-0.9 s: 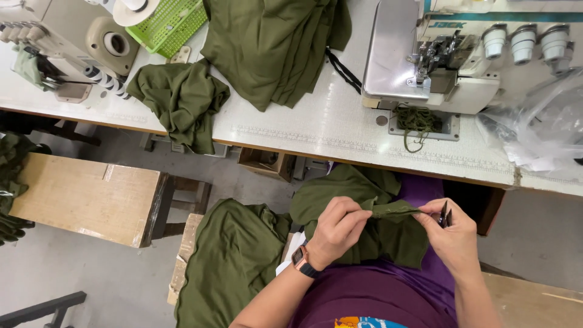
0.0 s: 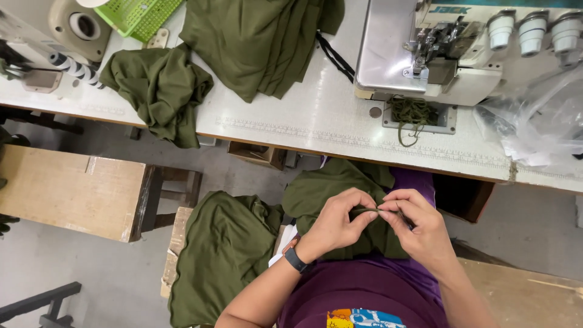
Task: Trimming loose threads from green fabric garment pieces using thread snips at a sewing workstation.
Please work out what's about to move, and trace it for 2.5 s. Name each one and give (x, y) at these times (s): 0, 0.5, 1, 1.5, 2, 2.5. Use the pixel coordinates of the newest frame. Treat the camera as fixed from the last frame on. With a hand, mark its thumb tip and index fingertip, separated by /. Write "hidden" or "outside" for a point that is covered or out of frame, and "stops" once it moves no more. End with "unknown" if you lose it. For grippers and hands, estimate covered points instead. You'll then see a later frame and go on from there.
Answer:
black thread snips: (405, 219) (415, 206) (414, 219) (406, 222) (405, 226) (409, 228)
left hand: (375, 215)/(374, 211) (379, 207)/(383, 202) (385, 212)/(386, 212) (385, 219)/(386, 220) (386, 225)/(384, 227) (382, 225)/(382, 225)
right hand: (383, 213)/(380, 210) (431, 185)/(391, 189) (394, 220)/(390, 212) (390, 224)/(388, 222) (389, 228)/(388, 226) (389, 227)/(391, 230)

